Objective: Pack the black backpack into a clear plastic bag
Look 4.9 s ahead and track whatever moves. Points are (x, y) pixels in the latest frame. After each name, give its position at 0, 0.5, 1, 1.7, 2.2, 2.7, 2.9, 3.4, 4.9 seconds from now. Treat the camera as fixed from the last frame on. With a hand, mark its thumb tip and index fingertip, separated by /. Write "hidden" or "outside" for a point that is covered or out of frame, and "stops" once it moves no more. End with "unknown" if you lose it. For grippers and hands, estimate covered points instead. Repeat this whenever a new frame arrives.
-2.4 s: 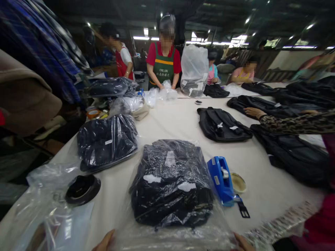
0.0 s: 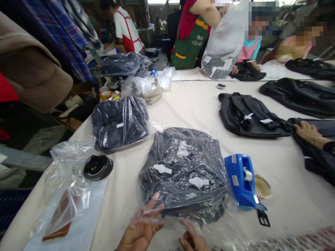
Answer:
black backpack: (183, 173) (185, 174) (185, 171) (184, 173) (184, 173) (184, 175) (184, 173) (184, 177) (184, 180)
clear plastic bag: (183, 181) (185, 170) (185, 167) (184, 167) (184, 168) (184, 172) (184, 172) (184, 176) hidden
left hand: (147, 223)/(153, 217) (166, 171)/(166, 158) (164, 187)/(167, 175) (156, 179)/(166, 169) (159, 182)/(161, 167) (153, 193)/(158, 194) (158, 222)/(163, 208) (157, 221)/(161, 209) unknown
right hand: (183, 239)/(179, 222) (201, 184)/(201, 172) (206, 198)/(206, 185) (210, 190)/(206, 174) (206, 191)/(206, 173) (216, 209)/(207, 199) (210, 228)/(199, 214) (207, 221)/(210, 202) unknown

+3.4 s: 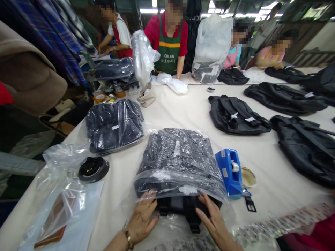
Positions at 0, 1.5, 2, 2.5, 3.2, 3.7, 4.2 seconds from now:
black backpack: (179, 173) (179, 176) (179, 176) (175, 177) stops
clear plastic bag: (179, 171) hidden (176, 188) (175, 185) stops

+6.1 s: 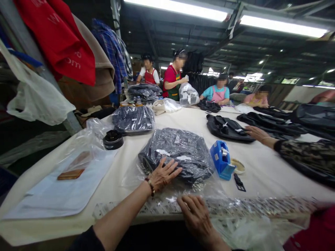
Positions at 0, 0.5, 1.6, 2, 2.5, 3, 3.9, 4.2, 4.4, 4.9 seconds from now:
left hand: (173, 178)/(181, 169) (180, 188)/(183, 173) (186, 183)/(191, 174) (186, 177)/(192, 173) (186, 185)/(191, 181) (185, 185)/(189, 183) (185, 184)/(186, 185) (186, 181)/(188, 183) stops
right hand: (188, 202)/(180, 197) (192, 186)/(187, 186) (207, 204)/(199, 193) (198, 197)/(190, 195) (196, 191)/(191, 191) (194, 188)/(191, 189) (193, 186)/(193, 189) (193, 182)/(195, 188) (202, 177)/(203, 184) (216, 189)/(215, 189)

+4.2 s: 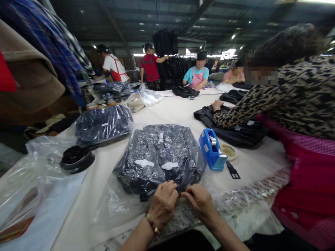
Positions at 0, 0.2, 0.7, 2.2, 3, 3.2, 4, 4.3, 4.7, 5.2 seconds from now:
black backpack: (161, 159) (161, 159) (160, 159) hidden hidden hidden (159, 157) (159, 157) (159, 158) (153, 164)
right hand: (183, 192)/(187, 196) (193, 183)/(195, 189) (210, 191)/(209, 191) (218, 146)/(217, 151) (226, 166)/(222, 170) (224, 167)/(224, 173) (183, 187)/(184, 189) (184, 184)/(185, 180) (186, 197)/(180, 190) (179, 209)/(175, 198)

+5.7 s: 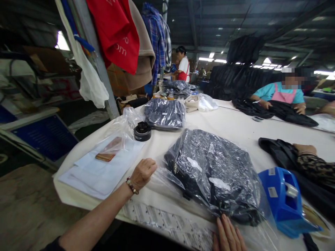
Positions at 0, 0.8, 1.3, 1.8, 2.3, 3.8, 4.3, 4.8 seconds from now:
left hand: (154, 167)/(157, 170) (178, 192)/(181, 190) (180, 221)/(177, 224) (181, 210)/(181, 214) (176, 203)/(177, 210) (181, 201)/(181, 202) (178, 202)/(183, 202) (183, 196)/(182, 200)
right hand: (216, 235)/(218, 221) (218, 236)/(218, 222) (221, 243)/(220, 226) (220, 244)/(220, 226) (220, 243)/(220, 226) (198, 218)/(194, 213) (197, 211)/(195, 214) (198, 204)/(197, 213)

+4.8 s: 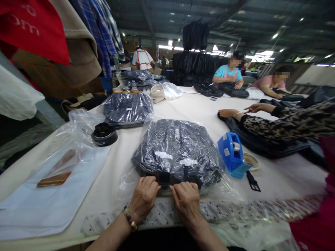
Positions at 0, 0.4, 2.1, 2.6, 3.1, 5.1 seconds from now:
right hand: (173, 186)/(175, 194) (173, 186)/(175, 194) (244, 154)/(243, 161) (250, 173)/(242, 177) (242, 179)/(241, 183) (163, 181)/(161, 177)

